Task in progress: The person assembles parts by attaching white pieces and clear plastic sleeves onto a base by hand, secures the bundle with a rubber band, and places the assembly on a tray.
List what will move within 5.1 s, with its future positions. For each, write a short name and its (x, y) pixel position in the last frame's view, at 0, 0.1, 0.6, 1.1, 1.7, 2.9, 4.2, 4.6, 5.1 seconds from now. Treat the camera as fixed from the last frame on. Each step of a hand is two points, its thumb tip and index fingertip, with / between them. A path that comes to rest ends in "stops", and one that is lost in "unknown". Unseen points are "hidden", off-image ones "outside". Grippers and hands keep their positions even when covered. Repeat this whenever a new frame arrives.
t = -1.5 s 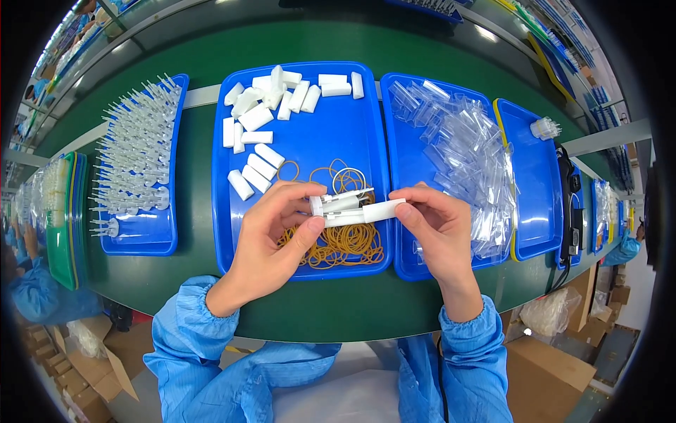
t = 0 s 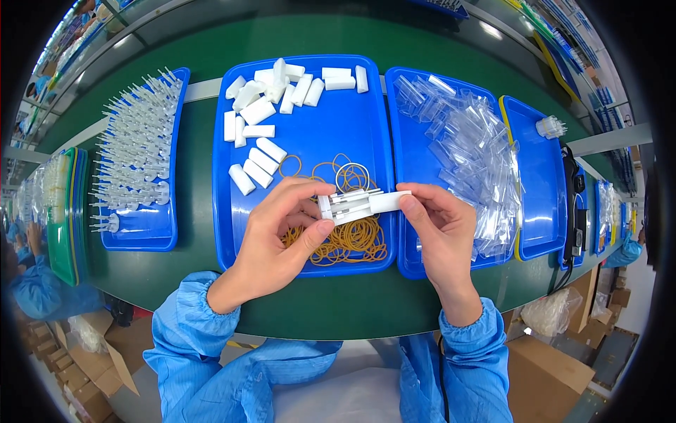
pronged plastic base: (344, 205) (344, 205) (344, 205) (344, 205) (349, 206) (281, 159) (332, 203) (335, 205) (343, 211)
white plastic piece: (390, 202) (389, 204) (391, 203) (391, 206) (359, 216) (293, 166) (340, 221) (343, 223) (351, 229)
white plastic piece: (242, 179) (242, 179) (242, 179) (242, 179) (242, 179) (354, 209) (399, 209) (385, 215) (362, 219)
right hand: (402, 202)/(398, 185) (402, 202)/(397, 187) (404, 201)/(402, 184) (407, 199)/(404, 185) (386, 215)/(387, 196) (365, 211)/(361, 188) (411, 212)/(401, 196) (392, 220)/(389, 195) (377, 228)/(377, 210)

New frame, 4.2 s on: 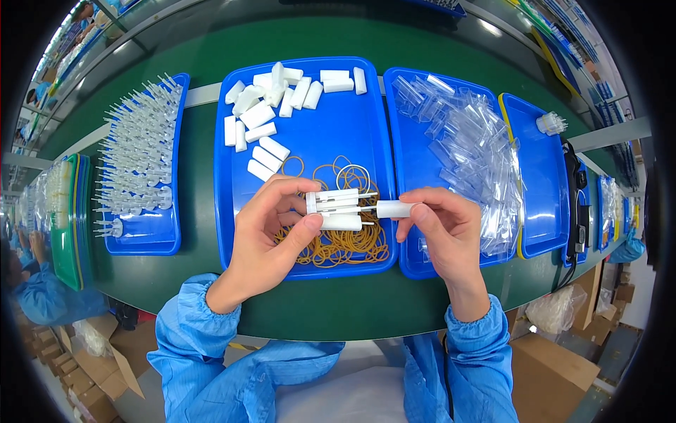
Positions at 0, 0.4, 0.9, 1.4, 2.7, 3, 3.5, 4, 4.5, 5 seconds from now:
pronged plastic base: (333, 205) (336, 206) (344, 212) (264, 151) (335, 201) (337, 202) (341, 205) stops
white plastic piece: (398, 209) (385, 216) (362, 220) (270, 161) (343, 216) (345, 217) (347, 220) (353, 223) hidden hidden
white plastic piece: (261, 170) (261, 170) (261, 170) hidden (407, 197) (402, 207) (392, 210) (378, 207) (363, 210) (352, 209)
left hand: (319, 220)/(318, 188) (323, 224)/(322, 190) (335, 232)/(331, 196) (245, 163)/(244, 139) (319, 220)/(312, 181) (321, 221)/(316, 185) (325, 225)/(321, 188) (333, 231)/(328, 193) stops
right hand: (412, 212)/(400, 196) (393, 220)/(389, 196) (378, 229)/(378, 211) (366, 204)/(369, 191) (411, 202)/(405, 183) (412, 204)/(400, 193) (403, 208)/(393, 194) (385, 214)/(393, 199) (381, 220)/(385, 202) (365, 235)/(376, 198)

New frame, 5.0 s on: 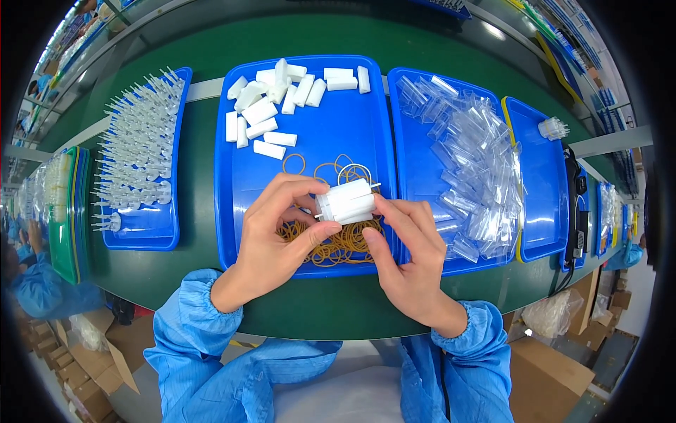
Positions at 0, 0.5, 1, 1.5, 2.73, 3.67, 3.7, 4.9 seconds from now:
pronged plastic base: (344, 203) (353, 223) (351, 221) (308, 186) (320, 216) (319, 219) (318, 219) (320, 225)
white plastic piece: (354, 208) (361, 227) hidden hidden hidden hidden hidden hidden
clear plastic sleeve: hidden hidden hidden hidden (401, 232) (375, 223) (374, 224) (371, 229)
left hand: (335, 228)/(328, 191) (356, 251)/(349, 200) (353, 248)/(349, 201) (286, 184)/(301, 164) (332, 232)/(334, 195) (332, 240)/(334, 207) (331, 239)/(333, 207) (333, 246)/(341, 216)
right hand: (366, 235)/(378, 197) (349, 247)/(376, 201) (351, 251)/(369, 206) (404, 222)/(403, 210) (397, 234)/(397, 201) (379, 231)/(374, 209) (378, 231)/(373, 210) (373, 239)/(372, 215)

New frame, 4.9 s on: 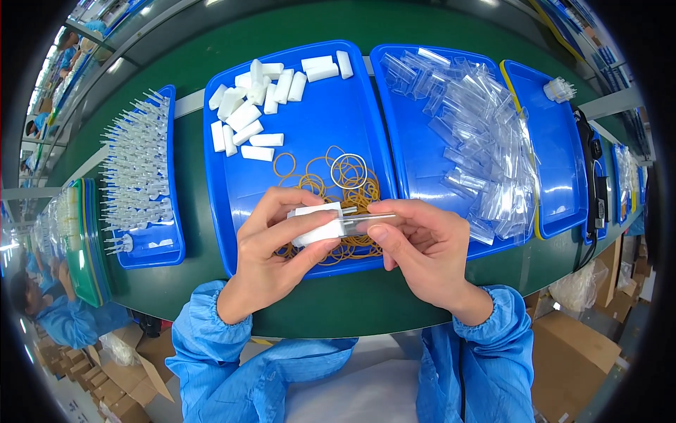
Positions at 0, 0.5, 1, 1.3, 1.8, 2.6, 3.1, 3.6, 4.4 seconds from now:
pronged plastic base: (316, 224) (312, 221) (320, 220) (331, 230) (316, 202) (315, 210) (316, 218) (320, 223) (323, 226)
clear plastic sleeve: hidden hidden hidden hidden hidden (410, 232) (388, 229) (383, 221) (378, 228)
left hand: (332, 243)/(336, 213) (328, 241)/(332, 208) (291, 218)/(313, 179) (296, 222)/(330, 189) (290, 199)/(312, 181) (318, 222)/(316, 187) (325, 235)/(326, 196) (330, 239)/(329, 204) (335, 245)/(337, 210)
right hand: (372, 234)/(368, 208) (370, 242)/(365, 211) (374, 240)/(373, 205) (368, 253)/(363, 218) (435, 204)/(438, 180) (398, 250)/(395, 211) (395, 236)/(395, 219) (385, 229)/(385, 208) (377, 234)/(378, 213)

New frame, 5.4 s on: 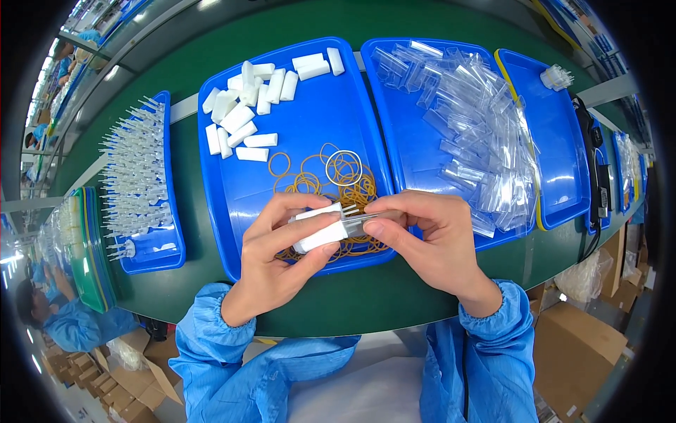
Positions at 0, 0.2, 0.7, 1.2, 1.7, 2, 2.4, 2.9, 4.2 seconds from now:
pronged plastic base: (320, 227) (321, 230) (321, 216) (330, 229) (340, 226) (318, 216) (321, 218) (321, 211) (313, 212)
left hand: (333, 247)/(337, 215) (334, 249)/(340, 217) (278, 212)/(298, 162) (293, 234)/(322, 183) (306, 224)/(337, 200) (303, 211)/(313, 192) (312, 218)/(322, 192) (315, 222)/(324, 188) (322, 231)/(323, 194)
right hand: (370, 228)/(368, 210) (366, 233)/(361, 216) (381, 234)/(380, 199) (372, 248)/(368, 214) (397, 222)/(401, 187) (471, 210)/(476, 202) (455, 181)/(458, 174) (426, 189)/(419, 170) (391, 220)/(387, 195)

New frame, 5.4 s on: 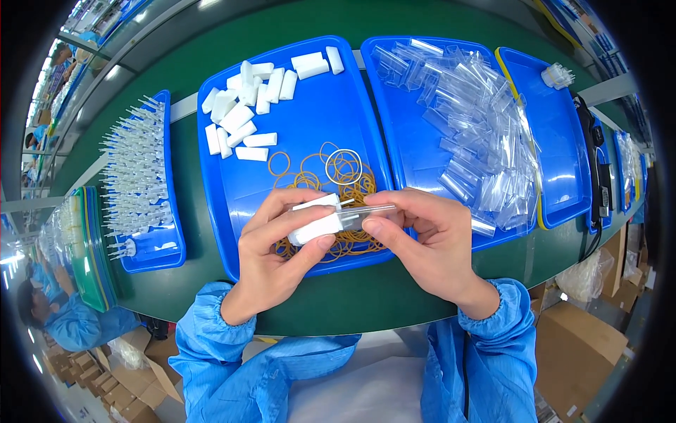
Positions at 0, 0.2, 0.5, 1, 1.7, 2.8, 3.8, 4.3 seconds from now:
clear plastic sleeve: (369, 216) (369, 217) (369, 215) (378, 214) (365, 232) (371, 227) hidden hidden
left hand: (331, 241)/(331, 209) (331, 242)/(333, 210) (334, 243)/(336, 209) (284, 213)/(312, 172) (323, 246)/(319, 219) (291, 221)/(315, 186) (298, 207)/(307, 181) (317, 229)/(323, 188)
right hand: (367, 227)/(367, 199) (370, 226)/(364, 201) (372, 230)/(365, 200) (382, 235)/(382, 200) (374, 249)/(373, 217) (378, 247)/(378, 214) (444, 221)/(440, 206) (387, 243)/(374, 203)

